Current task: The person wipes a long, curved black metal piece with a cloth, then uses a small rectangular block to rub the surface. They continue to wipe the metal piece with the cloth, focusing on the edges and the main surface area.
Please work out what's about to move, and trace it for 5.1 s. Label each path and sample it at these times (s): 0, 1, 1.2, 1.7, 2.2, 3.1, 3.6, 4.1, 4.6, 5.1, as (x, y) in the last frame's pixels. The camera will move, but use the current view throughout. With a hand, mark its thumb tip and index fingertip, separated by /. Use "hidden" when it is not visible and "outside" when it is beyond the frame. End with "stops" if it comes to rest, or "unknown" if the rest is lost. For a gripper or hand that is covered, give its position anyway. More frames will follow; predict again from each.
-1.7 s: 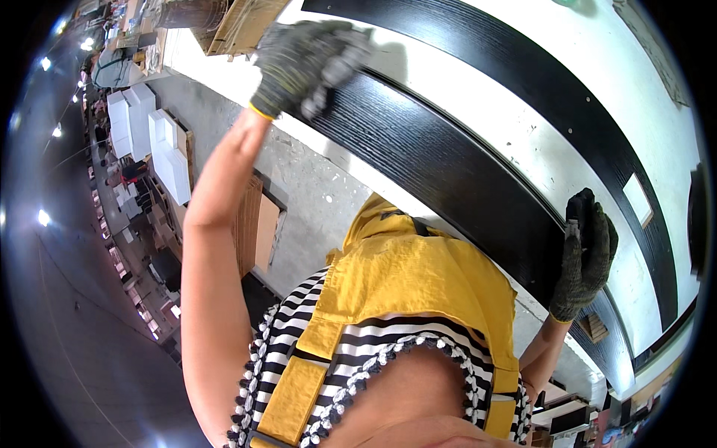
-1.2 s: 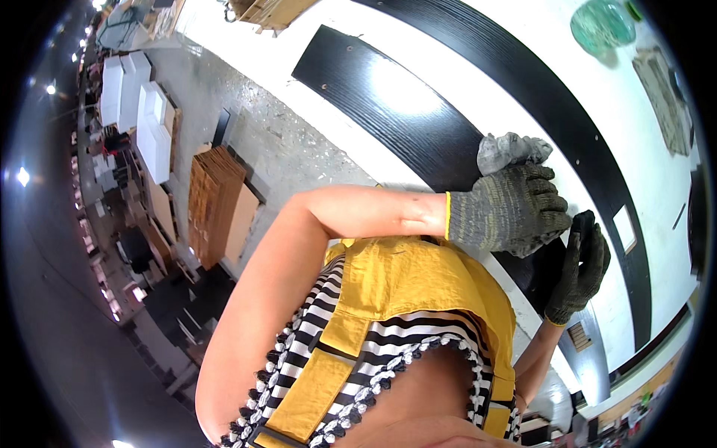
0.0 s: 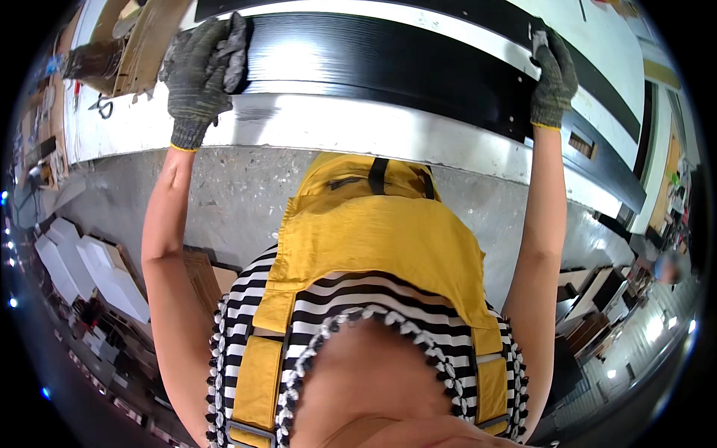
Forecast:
gray crumpled cloth: (231, 54) (509, 134) (472, 68) (420, 66) (579, 89) (588, 122) (608, 147) (635, 188) (604, 142) (600, 141)
small dark sanding block: (538, 35) (533, 57) outside outside (452, 2) (521, 41) (539, 60) (500, 40) (565, 77) (569, 81)
left hand: (221, 57)/(222, 25) (535, 95)/(517, 40) (439, 9)/outside (389, 12)/outside (454, 17)/outside (518, 58)/(518, 36) (540, 74)/(537, 47) (503, 49)/(498, 26) (564, 91)/(562, 69) (571, 93)/(566, 71)
right hand: (542, 45)/(549, 32) (525, 87)/(543, 56) (470, 97)/(494, 65) (423, 113)/(439, 82) (561, 94)/(586, 85) (577, 127)/(587, 114) (612, 152)/(618, 148) (639, 187)/(637, 188) (596, 155)/(605, 143) (640, 203)/(640, 202)

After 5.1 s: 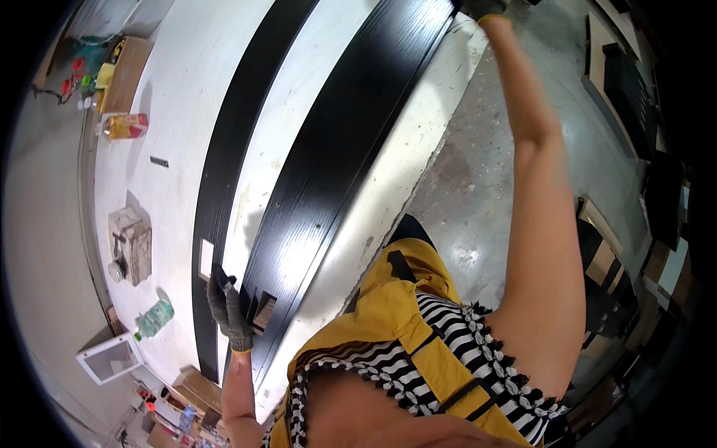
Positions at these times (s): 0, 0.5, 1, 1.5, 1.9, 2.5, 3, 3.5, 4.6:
gray crumpled cloth: (263, 245) (266, 246) (305, 319) (355, 299) (287, 297) (253, 286) stops
small dark sanding block: (222, 277) (217, 273) (264, 274) (324, 244) (415, 184) (401, 113) (408, 107) (399, 122) (400, 102)
left hand: (230, 290)/(216, 270) (224, 285)/(213, 268) (269, 302)/(258, 266) (352, 293)/(300, 234) (301, 297)/(257, 265) (257, 287)/(220, 270) stops
right hand: outside (305, 291)/(290, 284) (295, 313)/(282, 274) (327, 278)/(325, 226) (397, 224)/(414, 155) (392, 128)/(403, 91) (399, 116)/(409, 89) (388, 139)/(398, 102) (387, 117)/(402, 86)

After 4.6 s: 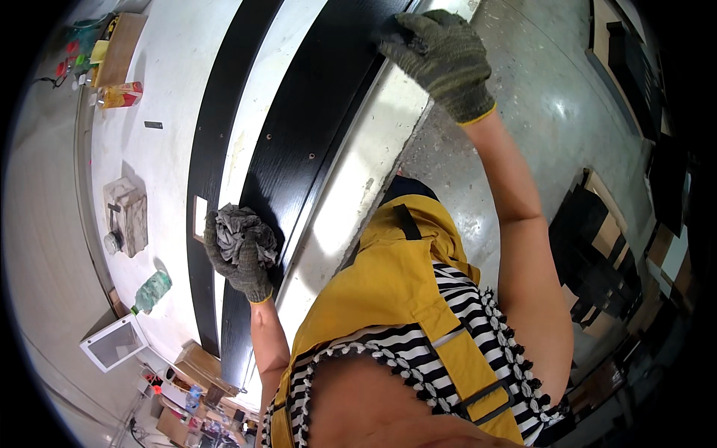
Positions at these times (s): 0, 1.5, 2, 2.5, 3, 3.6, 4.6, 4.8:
small dark sanding block: (399, 36) (382, 54) (370, 104) (374, 92) (391, 59) (399, 43) (392, 55) (391, 54)
left hand: (248, 234)/(211, 214) (247, 221)/(215, 201) stops
right hand: (386, 51)/(401, 21) (366, 80)/(370, 44) (359, 121)/(357, 89) (367, 98)/(368, 66) (392, 57)/(393, 29) (396, 45)/(401, 21) (385, 65)/(387, 37) (386, 57)/(390, 29)

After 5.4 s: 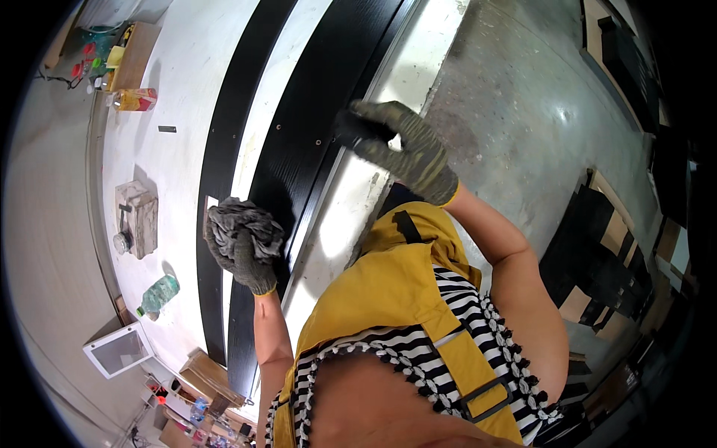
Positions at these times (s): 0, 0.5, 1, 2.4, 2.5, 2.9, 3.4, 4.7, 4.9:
gray crumpled cloth: (245, 228) (325, 269) (360, 117) (324, 158) (372, 49) (348, 81) (402, 5) (320, 69) (287, 134)
small dark sanding block: (361, 130) (279, 214) (198, 221) (228, 202) (226, 202) (221, 202) (222, 197) (196, 208) (192, 207)
left hand: (250, 232)/(223, 207) (323, 243)/(286, 205) (222, 225)/(222, 201) (248, 208)/(235, 194) (251, 213)/(232, 197) (239, 211)/(230, 196) (240, 208)/(234, 195) (209, 212)/(217, 192) (212, 209)/(214, 190)
right hand: (359, 154)/(357, 106) (290, 240)/(280, 187) (381, 130)/(367, 85) (335, 165)/(314, 148) (385, 36)/(383, 43) (343, 91)/(329, 82) outside (304, 78)/(296, 72) (273, 149)/(263, 127)

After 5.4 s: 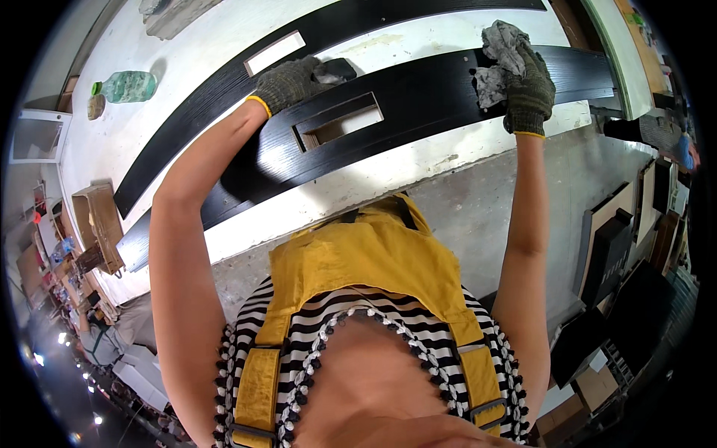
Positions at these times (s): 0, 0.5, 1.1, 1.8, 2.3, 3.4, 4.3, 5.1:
gray crumpled cloth: (500, 63) (496, 62) (516, 151) (355, 123) (594, 75) (518, 91) (188, 234) (409, 114)
long wide black panel with rectangular cutout: (337, 121) (339, 118) (343, 138) (315, 138) (309, 128) (328, 126) (328, 123) (241, 204)
left hand: (337, 85)/(315, 64) (318, 131)/(312, 95) (298, 158)/(302, 113) (279, 164)/(293, 128) (277, 179)/(289, 148) (300, 179)/(312, 143) (193, 220)/(184, 202) (192, 222)/(185, 214)
right hand: (506, 64)/(518, 45) (506, 61)/(519, 44) (536, 158)/(533, 137) (383, 114)/(387, 80) (610, 85)/(617, 79) (516, 90)/(534, 63) (193, 232)/(181, 222) (419, 117)/(407, 87)

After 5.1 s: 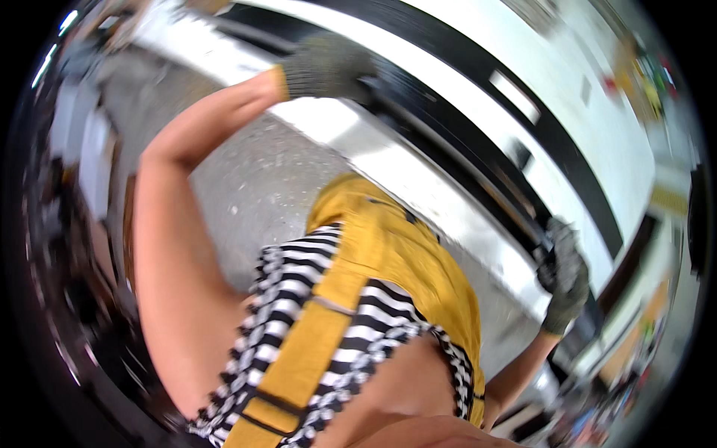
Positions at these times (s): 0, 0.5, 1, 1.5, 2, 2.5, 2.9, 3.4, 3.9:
gray crumpled cloth: (560, 255) (532, 244) (537, 244) (385, 84) (270, 16) (383, 71) (423, 82) (517, 17) outside
long wide black panel with rectangular cutout: (520, 202) (474, 186) (482, 195) (544, 227) (553, 231) (549, 232) (550, 238) (521, 220) (524, 244)
left hand: (364, 93)/(365, 78) (320, 43)/(317, 12) (177, 12)/(195, 2) (224, 1)/outside outside outside outside (229, 13)/(211, 15) (224, 23)/(210, 30)
right hand: (563, 263)/(575, 245) (532, 245)/(550, 227) (534, 248)/(554, 222) (410, 99)/(380, 44) (237, 0)/outside (406, 76)/(369, 29) (441, 102)/(413, 56) outside outside

